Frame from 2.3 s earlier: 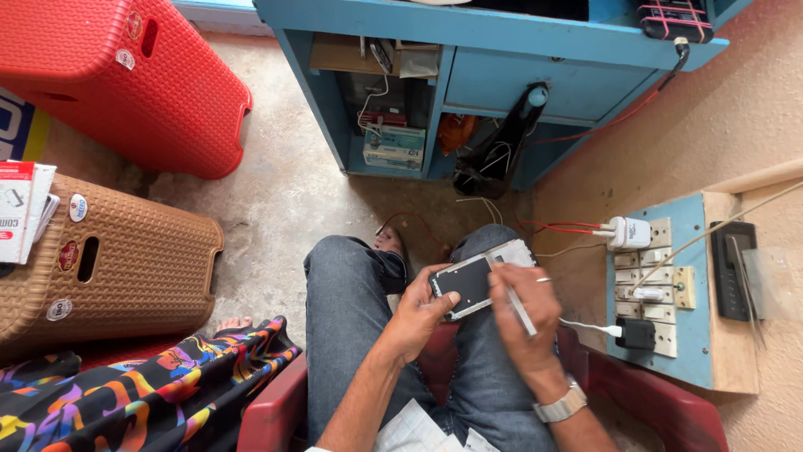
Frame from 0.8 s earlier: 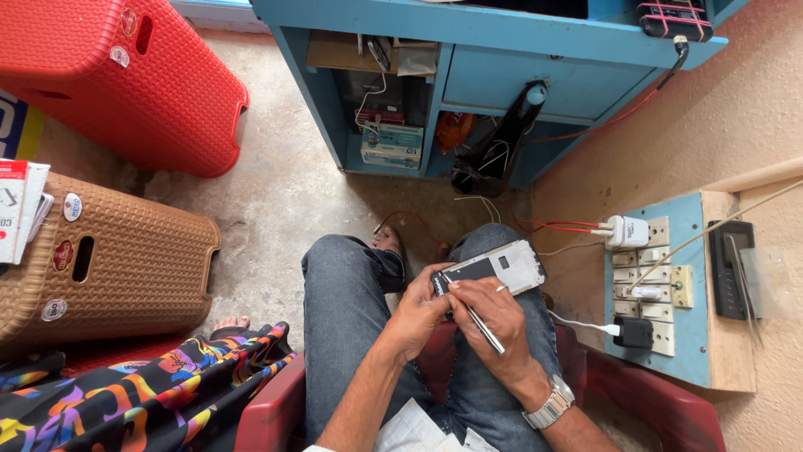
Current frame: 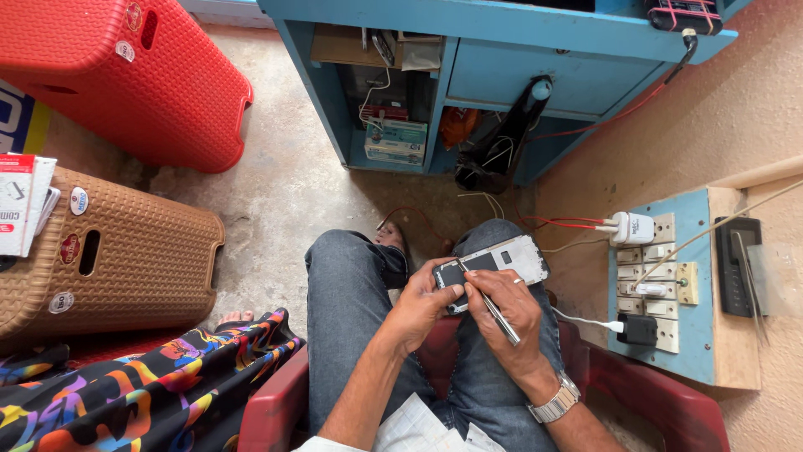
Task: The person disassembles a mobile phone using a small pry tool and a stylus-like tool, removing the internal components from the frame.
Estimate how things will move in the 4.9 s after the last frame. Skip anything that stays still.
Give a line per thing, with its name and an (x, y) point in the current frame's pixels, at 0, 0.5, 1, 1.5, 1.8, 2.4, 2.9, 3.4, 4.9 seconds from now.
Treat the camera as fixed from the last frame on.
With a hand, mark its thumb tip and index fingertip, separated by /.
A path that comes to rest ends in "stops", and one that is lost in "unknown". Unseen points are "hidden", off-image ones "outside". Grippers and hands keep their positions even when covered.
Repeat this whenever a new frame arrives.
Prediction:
slim metal pry tool: (493, 310) (490, 310) (490, 310) (511, 303) (506, 304) (478, 307) (545, 285) (507, 304) (547, 290)
right hand: (468, 287)/(469, 274) (465, 290)/(466, 276) (466, 290)/(467, 276) (487, 279)/(489, 268) (480, 283)/(481, 272) (458, 292)/(460, 278) (526, 261)/(531, 250) (490, 282)/(491, 270) (524, 265)/(528, 255)

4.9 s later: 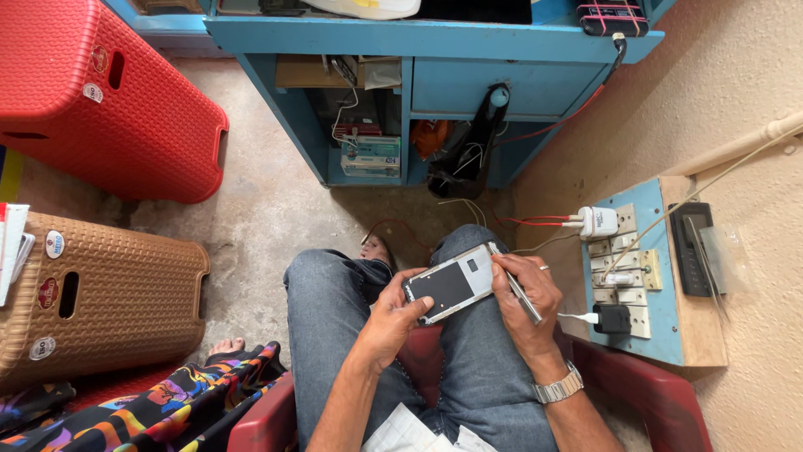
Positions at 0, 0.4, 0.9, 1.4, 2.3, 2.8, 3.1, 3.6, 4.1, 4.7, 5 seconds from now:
slim metal pry tool: (517, 289) (522, 285) (513, 287) (464, 311) (456, 316) (472, 305) (476, 306) (464, 309) (501, 293) (490, 300) (529, 283)
right hand: (494, 266)/(496, 256) (499, 263)/(503, 253) (493, 266)/(496, 254) (446, 291)/(445, 280) (429, 300)/(429, 289) (448, 286)/(448, 275) (451, 289)/(452, 276) (438, 293)/(439, 281) (481, 270)/(483, 260) (470, 278)/(473, 267) (512, 259)/(517, 251)

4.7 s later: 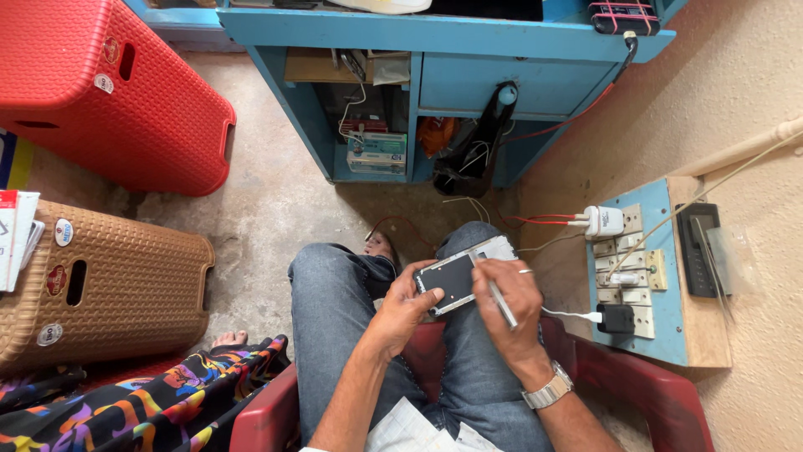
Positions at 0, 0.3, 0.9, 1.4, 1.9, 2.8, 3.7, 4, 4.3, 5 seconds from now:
silver and black phone frame: (465, 274) (465, 278) (484, 304) (476, 296) stops
slim metal pry tool: (498, 296) (538, 280) (527, 278) (488, 293) (480, 297) (497, 287) (485, 290) (491, 290) (493, 291) (480, 297)
left hand: (442, 293)/(440, 265) (441, 298)/(439, 269) (475, 301)/(471, 288) (460, 280)/(468, 272) stops
right hand: (478, 274)/(481, 264) (521, 256)/(526, 247) (500, 260)/(500, 247) (463, 281)/(462, 264) (454, 284)/(453, 268) (477, 267)/(477, 252) (468, 273)/(468, 259) (471, 271)/(472, 256) (471, 270)/(473, 256) (457, 282)/(456, 266)

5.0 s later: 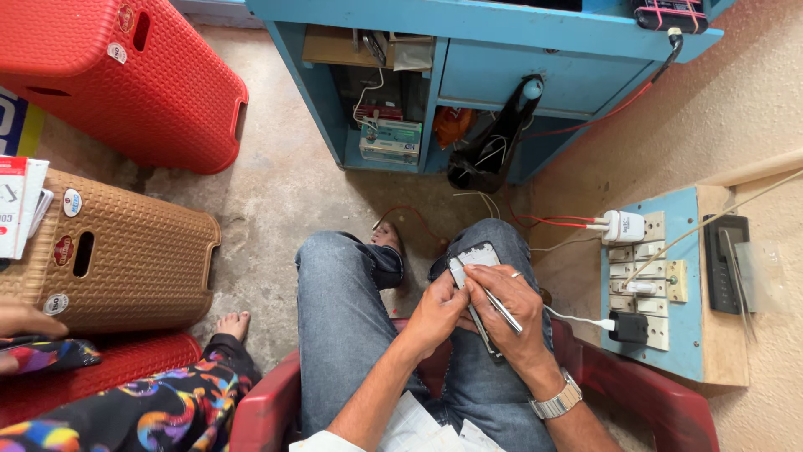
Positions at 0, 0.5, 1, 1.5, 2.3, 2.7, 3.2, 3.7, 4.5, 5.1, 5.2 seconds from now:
slim metal pry tool: (494, 301) (497, 300) (505, 294) (503, 295) (492, 301) (490, 302) (489, 302) (498, 299) (511, 294) (520, 293) (520, 293)
right hand: (471, 284)/(471, 268) (472, 280)/(473, 264) (484, 277)/(484, 260) (485, 274)/(487, 260) (467, 283)/(467, 268) (464, 285)/(463, 269) (465, 286)/(464, 272) (475, 279)/(476, 265) (492, 271)/(495, 256) (504, 270)/(511, 251) (501, 272)/(506, 253)

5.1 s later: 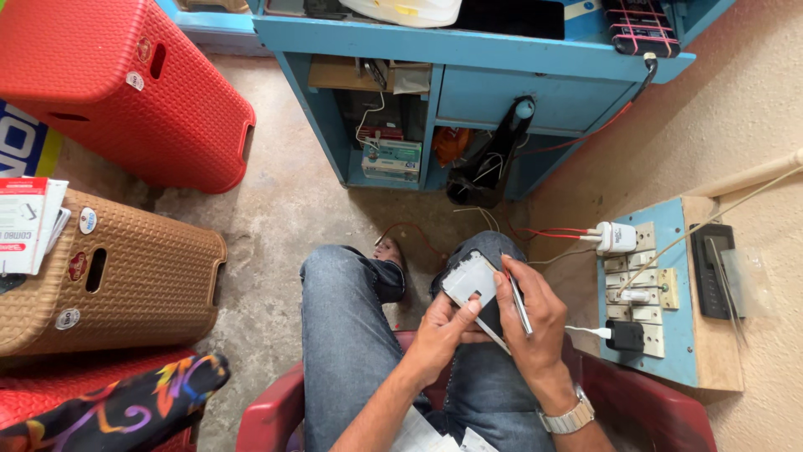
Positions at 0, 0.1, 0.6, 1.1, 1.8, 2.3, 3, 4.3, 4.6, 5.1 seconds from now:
silver and black phone frame: (487, 300) (487, 302) (486, 302) (488, 301) (494, 278) (495, 279) (495, 280) (484, 289) stops
slim metal pry tool: (517, 299) (517, 299) (508, 294) (505, 291) (484, 309) (483, 309) (490, 309) (530, 302) (548, 295) (544, 292)
left hand: (472, 301)/(480, 283) (472, 300)/(478, 285) (454, 270)/(449, 268) (433, 264)/(427, 259) (458, 289)/(460, 276) (457, 289)/(460, 274) (457, 289)/(459, 275) (455, 290)/(460, 281) stops
right hand: (501, 277)/(508, 259) (499, 278)/(503, 261) (483, 282)/(484, 264) (478, 278)/(478, 261) (461, 292)/(461, 279) (458, 292)/(460, 278) (464, 290)/(465, 275) (504, 279)/(503, 266) (530, 269)/(534, 258) (523, 268)/(528, 255)

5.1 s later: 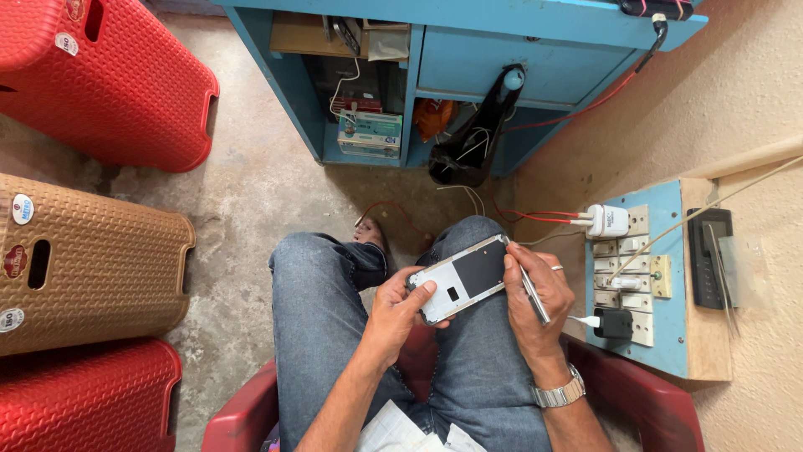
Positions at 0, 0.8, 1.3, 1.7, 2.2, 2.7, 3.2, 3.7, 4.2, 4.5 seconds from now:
slim metal pry tool: (528, 285) (522, 287) (509, 296) (500, 293) (508, 291) (474, 308) (471, 311) (448, 322) (471, 309) (488, 295)
right hand: (506, 259)/(512, 245) (501, 263)/(505, 248) (490, 266)/(493, 250) (483, 269)/(486, 253) (483, 266)/(484, 250) (459, 282)/(460, 266) (445, 284)/(445, 270) (426, 298)/(425, 285) (441, 289)/(441, 275) (461, 275)/(456, 264)

